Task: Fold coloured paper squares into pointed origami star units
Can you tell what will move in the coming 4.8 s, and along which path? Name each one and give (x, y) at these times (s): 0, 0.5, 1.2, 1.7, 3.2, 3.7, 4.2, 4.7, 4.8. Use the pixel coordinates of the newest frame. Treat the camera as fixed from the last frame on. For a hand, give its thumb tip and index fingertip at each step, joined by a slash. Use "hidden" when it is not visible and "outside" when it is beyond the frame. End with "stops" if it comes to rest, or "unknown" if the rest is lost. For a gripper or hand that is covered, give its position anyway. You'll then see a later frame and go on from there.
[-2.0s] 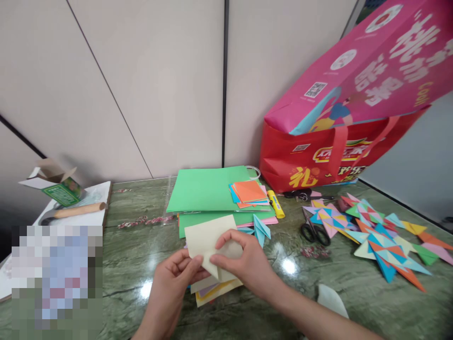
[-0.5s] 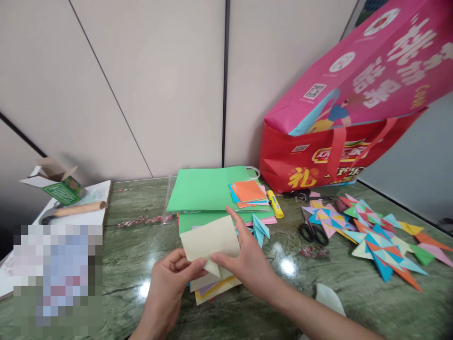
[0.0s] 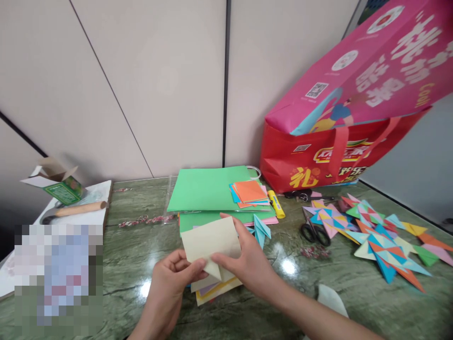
pale yellow paper square being folded: (211, 244) (211, 242) (213, 240) (212, 240) (210, 247) (206, 240) (203, 236) (198, 235) (217, 263)
left hand: (208, 258)/(203, 254) (208, 260)/(205, 256) (210, 261)/(208, 251) (211, 261)/(209, 247) (218, 270)/(219, 262) (212, 260)/(214, 264) (208, 256)/(208, 256) (202, 253)/(201, 253) (216, 278)/(213, 281)
right hand: (215, 255)/(221, 217) (212, 258)/(219, 221) (217, 254)/(223, 216) (216, 255)/(222, 216) (217, 266)/(219, 218) (210, 261)/(229, 215) (218, 257)/(228, 214) (233, 231)/(234, 204) (236, 221)/(230, 207)

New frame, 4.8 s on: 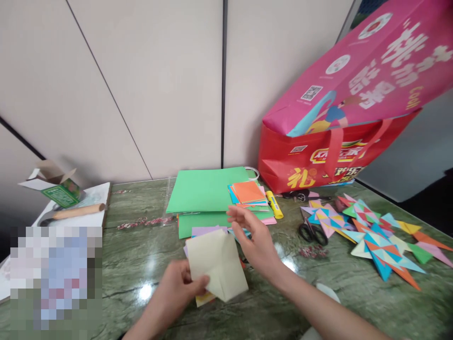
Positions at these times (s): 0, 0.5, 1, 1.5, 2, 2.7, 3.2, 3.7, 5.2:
pale yellow paper square being folded: (216, 264) (207, 276) (203, 283) (209, 279) (211, 278) (211, 281) (211, 283) stops
left hand: (215, 279)/(212, 282) (201, 251)/(204, 256) (201, 252)/(205, 257) (208, 257)/(210, 273) (211, 261)/(207, 283) (213, 266)/(208, 284) (214, 275)/(206, 290) (217, 276)/(209, 291) (218, 274)/(214, 291)
right hand: (234, 222)/(229, 208) (218, 253)/(206, 238) (207, 264)/(192, 255) (208, 267)/(212, 253) (210, 269)/(214, 256) (208, 271)/(214, 258) (208, 258)/(210, 262) (208, 255)/(213, 264) (210, 254)/(211, 263)

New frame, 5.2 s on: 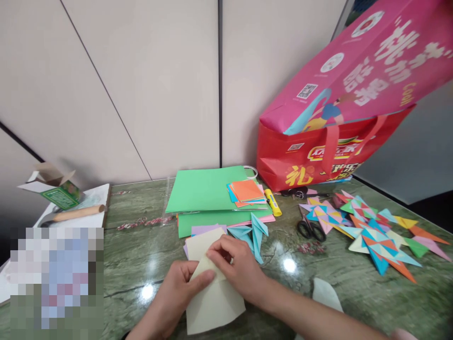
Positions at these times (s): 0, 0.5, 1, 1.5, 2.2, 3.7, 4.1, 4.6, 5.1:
pale yellow paper square being folded: (213, 283) (213, 284) (212, 283) (207, 282) (205, 280) (205, 266) (211, 255) (207, 237) (203, 238)
left hand: (217, 272)/(214, 289) (218, 274)/(214, 288) (214, 273)/(213, 285) (212, 268)/(208, 280) (205, 260)/(203, 271) (205, 255)/(207, 255) (198, 250)/(189, 230) (198, 261)/(200, 249) (190, 257)/(192, 248)
right hand: (210, 253)/(210, 262) (210, 252)/(212, 261) (210, 256)/(214, 262) (211, 256)/(212, 260) (217, 254)/(216, 259) (210, 252)/(209, 246) (217, 240)/(215, 241) (218, 255)/(209, 261) (223, 251)/(212, 255)

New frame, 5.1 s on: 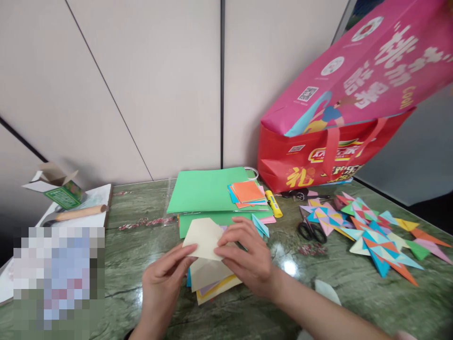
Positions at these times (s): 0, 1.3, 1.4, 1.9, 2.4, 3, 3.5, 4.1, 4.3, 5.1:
pale yellow paper square being folded: (205, 238) (206, 234) (206, 235) (204, 237) (208, 236) (213, 229) (209, 233) stops
left hand: (192, 257)/(194, 248) (198, 257)/(201, 253) (198, 258)/(201, 253) (201, 257)/(194, 236) (196, 257)/(189, 253) (194, 251)/(186, 234) (202, 258)/(200, 254) (200, 257)/(197, 247) (199, 255)/(192, 234) (201, 253)/(200, 243)
right hand: (225, 251)/(214, 255) (213, 253)/(213, 255) (214, 252)/(213, 254) (212, 254)/(209, 257) (210, 256)/(216, 254) (215, 247)/(221, 245) (210, 255)/(215, 251) (210, 254)/(219, 248) (210, 253)/(222, 238) (213, 250)/(223, 232)

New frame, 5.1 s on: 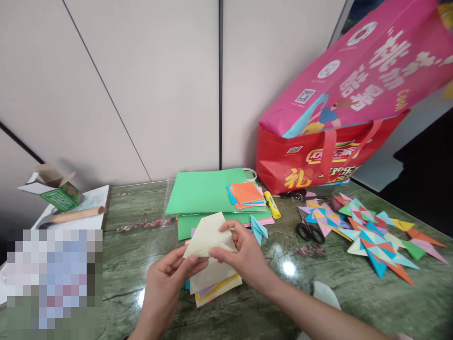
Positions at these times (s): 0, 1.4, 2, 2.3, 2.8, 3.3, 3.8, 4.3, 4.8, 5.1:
left hand: (199, 255)/(199, 245) (197, 255)/(195, 250) (195, 254)/(189, 234) (200, 255)/(194, 236) (202, 257)/(202, 246) (201, 257)/(202, 248) (204, 259)/(203, 250) (204, 259)/(203, 252) (206, 261)/(203, 249) (203, 260)/(201, 248)
right hand: (211, 252)/(221, 233) (213, 249)/(215, 244) (213, 249)/(221, 215) (214, 249)/(224, 211) (211, 255)/(218, 218) (211, 252)/(214, 227) (209, 256)/(212, 231) (209, 256)/(212, 230) (211, 253)/(214, 227) (211, 254)/(214, 227)

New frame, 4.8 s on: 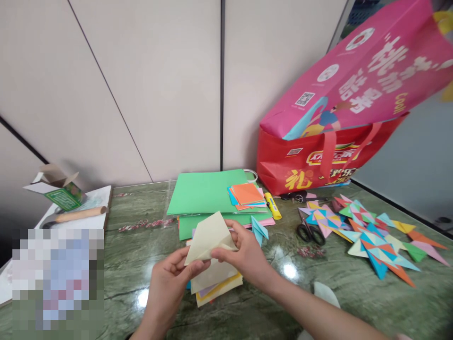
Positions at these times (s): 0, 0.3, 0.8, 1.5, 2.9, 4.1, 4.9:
pale yellow paper square being folded: (211, 239) (211, 239) (211, 240) (213, 246) (203, 233) (217, 239) (216, 262)
left hand: (207, 260)/(205, 248) (204, 259)/(203, 247) (205, 259)/(203, 249) (206, 263)/(204, 251) (198, 250)/(196, 245) (203, 257)/(200, 247) (201, 252)/(199, 244)
right hand: (212, 253)/(215, 227) (212, 253)/(216, 227) (211, 258)/(217, 222) (213, 263)/(213, 232) (224, 247)/(224, 232) (215, 252)/(216, 231) (216, 248)/(217, 231)

